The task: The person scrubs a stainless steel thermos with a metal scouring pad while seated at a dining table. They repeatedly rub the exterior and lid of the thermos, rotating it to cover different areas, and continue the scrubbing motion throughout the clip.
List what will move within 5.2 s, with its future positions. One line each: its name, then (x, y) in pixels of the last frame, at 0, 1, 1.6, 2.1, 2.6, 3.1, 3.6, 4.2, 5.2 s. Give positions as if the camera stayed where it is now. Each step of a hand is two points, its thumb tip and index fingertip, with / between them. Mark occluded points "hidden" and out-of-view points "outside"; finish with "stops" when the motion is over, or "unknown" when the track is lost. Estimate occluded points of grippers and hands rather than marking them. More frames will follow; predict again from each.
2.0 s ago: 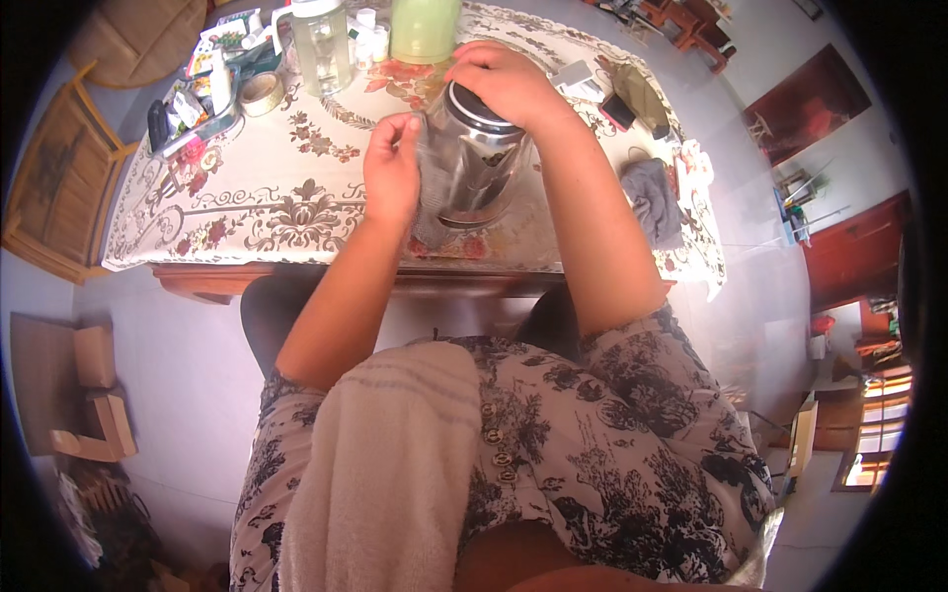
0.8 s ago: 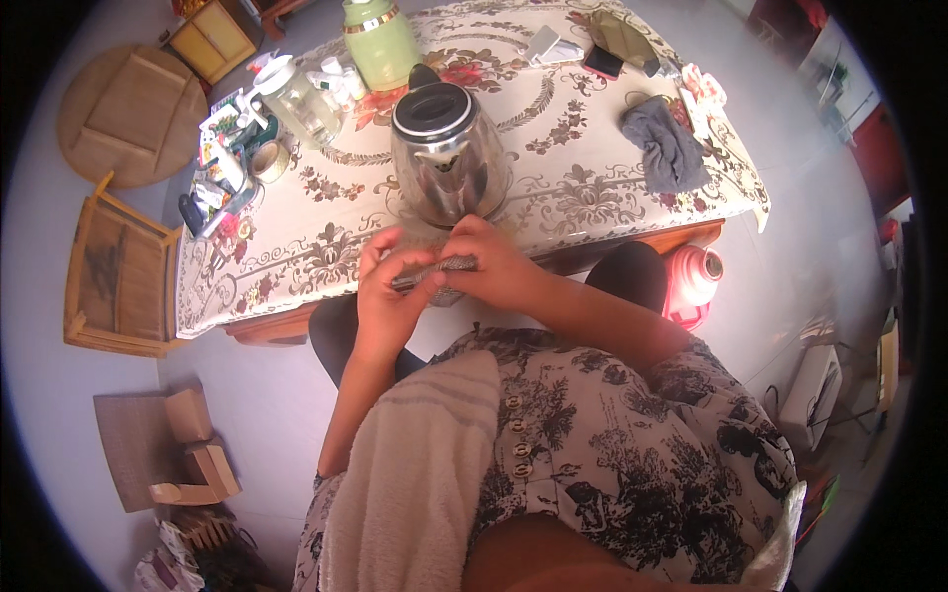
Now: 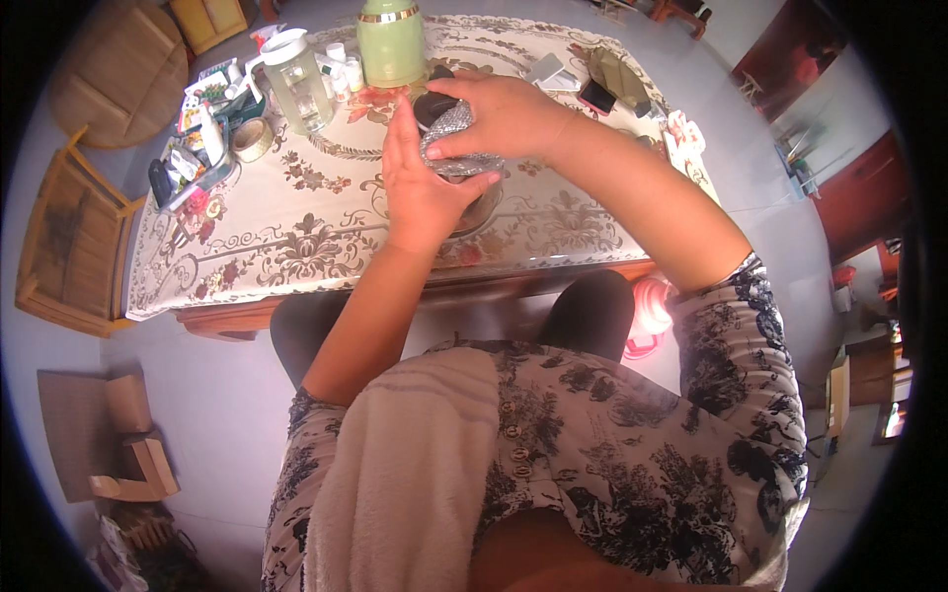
stainless steel kettle with black lid: (465, 166) (452, 144) (452, 147) (455, 146) (452, 149) (460, 150) (459, 150) (450, 157) (447, 155)
silver metallic scouring pad: (453, 141) (481, 135) (475, 130) (498, 139) (499, 144) (510, 140) (523, 151) (491, 145) (474, 261)
left hand: (491, 175)/(401, 97) (492, 174)/(410, 107) (499, 177)/(406, 109) (490, 179)/(404, 111) (491, 177)/(411, 113) (482, 178)/(410, 108) (471, 178)/(410, 107) (451, 185)/(420, 100) (437, 262)/(437, 236)
right hand: (443, 160)/(436, 88) (476, 142)/(445, 95) (471, 140)/(442, 88) (489, 145)/(447, 89) (467, 144)/(435, 92) (503, 137)/(432, 90) (503, 140)/(433, 92) (487, 141)/(445, 84) (468, 247)/(470, 235)

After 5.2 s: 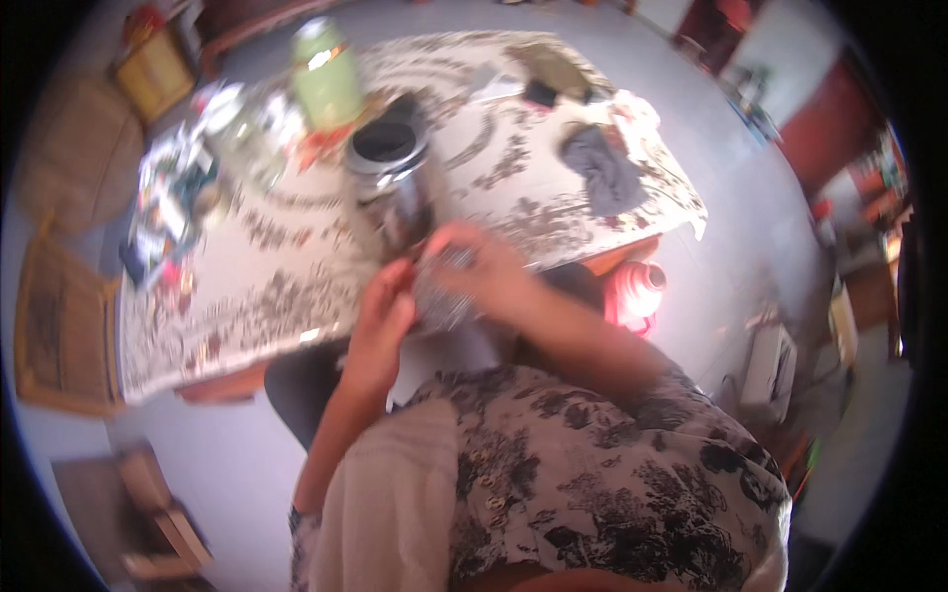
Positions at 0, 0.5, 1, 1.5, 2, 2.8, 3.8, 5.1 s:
silver metallic scouring pad: (443, 289) (403, 328) (436, 376) (265, 342) (316, 283) (322, 291) (430, 308) (424, 305)
left hand: (406, 297)/(403, 270) (371, 315)/(383, 300) (417, 367)/(428, 349) (229, 321)/(220, 304) (293, 294)/(288, 283) (306, 299)/(298, 282) (405, 335)/(401, 301) (418, 324)/(415, 301)
right hand: (434, 276)/(434, 264) (787, 480)/(757, 496) (813, 507)/(799, 532) (843, 403)/(859, 393) (821, 446)/(819, 428) (818, 448)/(822, 425) (448, 325)/(433, 300) (445, 300)/(432, 280)

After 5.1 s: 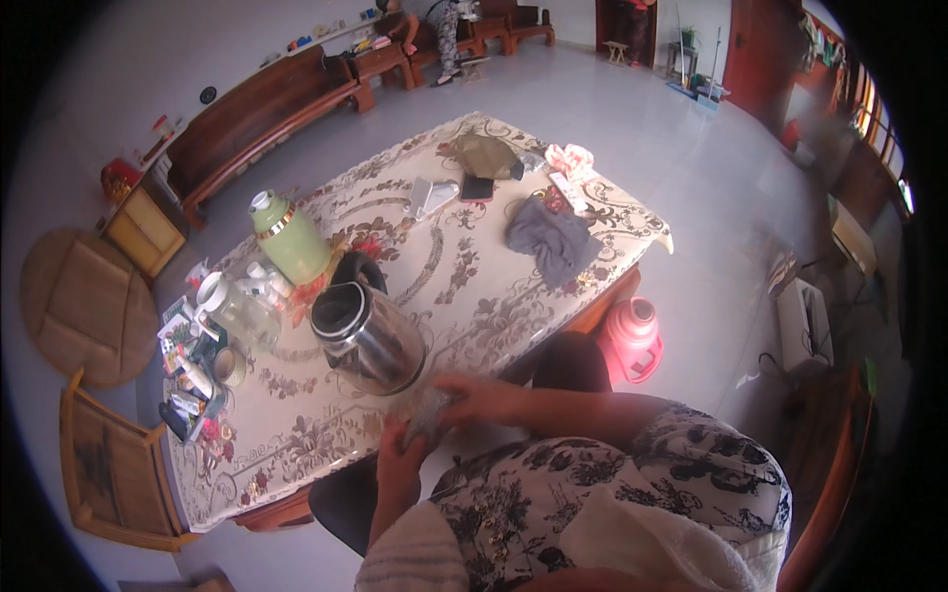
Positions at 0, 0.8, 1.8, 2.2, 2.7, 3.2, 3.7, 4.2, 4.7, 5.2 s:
stainless steel kettle with black lid: (367, 333) (367, 333) (378, 330) (378, 330) (376, 324) (379, 317) (374, 313) (378, 317) (378, 329) (383, 332)
silver metallic scouring pad: (427, 416) (390, 308) (384, 304) (365, 307) (387, 309) (396, 312) (398, 307) (373, 296) (384, 308) (388, 315)
left hand: (424, 434)/(419, 415) (379, 357)/(296, 309) (390, 352)/(320, 299) (401, 345)/(333, 300) (406, 340)/(332, 303) (412, 335)/(338, 300) (408, 333)/(333, 301) (409, 328)/(332, 305) (407, 334)/(325, 310) (408, 334)/(327, 311)
right hand: (442, 408)/(429, 392) (381, 323)/(374, 286) (379, 314)/(339, 281) (368, 327)/(347, 271) (373, 315)/(332, 280) (386, 324)/(336, 287) (386, 313)/(336, 282) (369, 312)/(339, 282) (380, 315)/(331, 291) (363, 325)/(335, 292)

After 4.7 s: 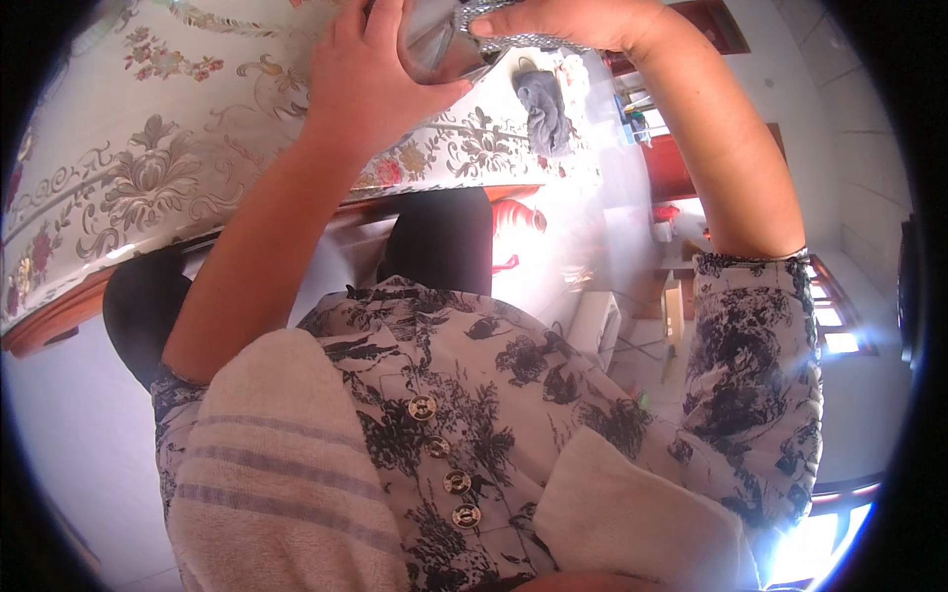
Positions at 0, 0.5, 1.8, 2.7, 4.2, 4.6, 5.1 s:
stainless steel kettle with black lid: (432, 41) (434, 50) (424, 46) (436, 46) (448, 65) (443, 60) (455, 83)
silver metallic scouring pad: (496, 30) (481, 40) (475, 11) (453, 7) (459, 17) (437, 21) (460, 3)
left hand: (462, 76)/outside (461, 78)/outside (417, 58)/outside (454, 84)/outside (452, 84)/outside (460, 73)/outside (494, 50)/outside
right hand: (484, 31)/outside (435, 20)/outside (451, 25)/outside (434, 34)/outside (462, 51)/outside (460, 44)/outside (475, 33)/outside

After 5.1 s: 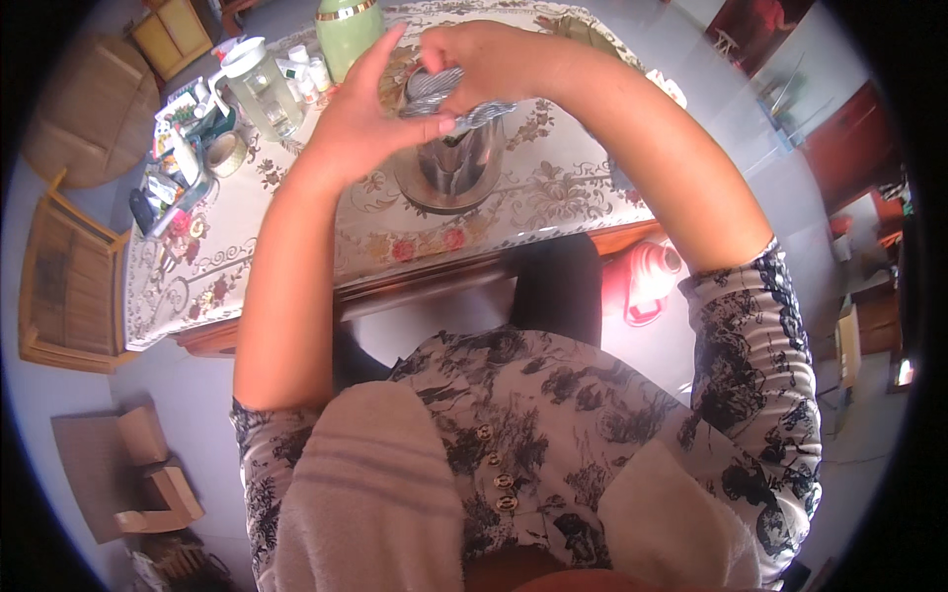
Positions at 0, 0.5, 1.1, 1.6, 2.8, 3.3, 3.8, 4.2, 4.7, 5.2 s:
silver metallic scouring pad: (440, 98) (442, 110) (385, 100) (380, 92) (447, 136) (432, 131) (444, 111) (432, 120) (440, 120) (441, 122)
left hand: (454, 130)/(402, 37) (432, 128)/(442, 49) (384, 115)/(392, 75) (372, 71)/(377, 64) (438, 149)/(431, 120) (422, 143)/(434, 117) (444, 138)/(438, 62) (433, 140)/(441, 55) (445, 140)/(446, 64) (457, 131)/(453, 66)
right hand: (459, 116)/(432, 60) (450, 105)/(439, 84) (424, 106)/(422, 83) (409, 99)/(406, 88) (414, 39)/(412, 59) (381, 38)/(389, 58) (386, 20)/(385, 63) (383, 24)/(384, 63) (390, 22)/(385, 63) (395, 13)/(386, 54)

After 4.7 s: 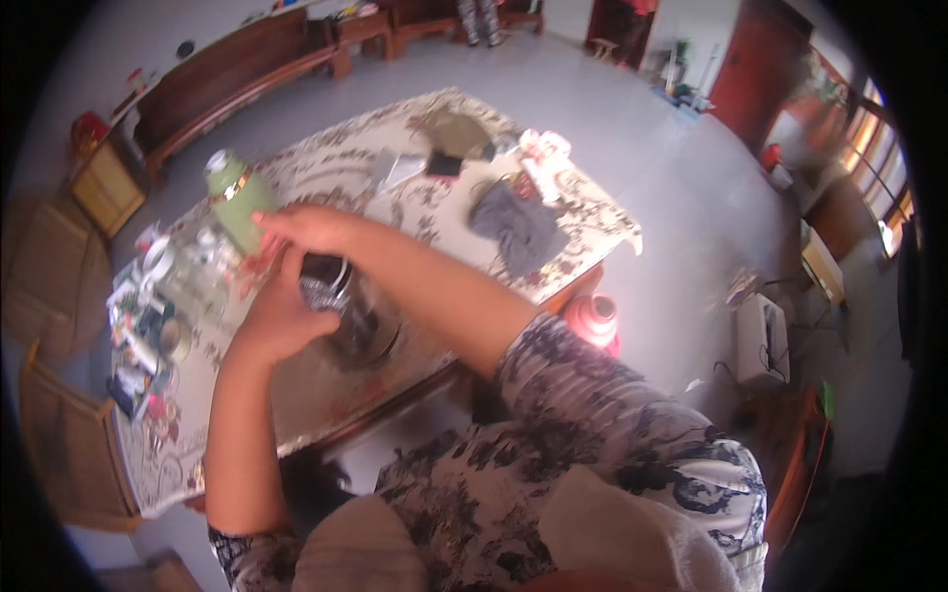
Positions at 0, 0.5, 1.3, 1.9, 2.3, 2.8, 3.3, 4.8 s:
silver metallic scouring pad: (324, 296) (326, 296) (334, 302) (303, 299) (334, 309) (322, 326) (333, 298) (334, 296)
left hand: (332, 314)/(315, 237) (339, 304)/(321, 237) (333, 323)/(317, 243) (317, 309)/(322, 241) (339, 313)/(322, 243) (334, 322)/(318, 239) (328, 310)/(341, 246) (349, 305)/(338, 237)
right hand: (258, 211)/(272, 243) (257, 205)/(268, 236) (261, 213)/(268, 247) (268, 210)/(270, 230) (267, 216)/(272, 231) (268, 218)/(273, 234) (283, 195)/(283, 219) (282, 189)/(283, 230)

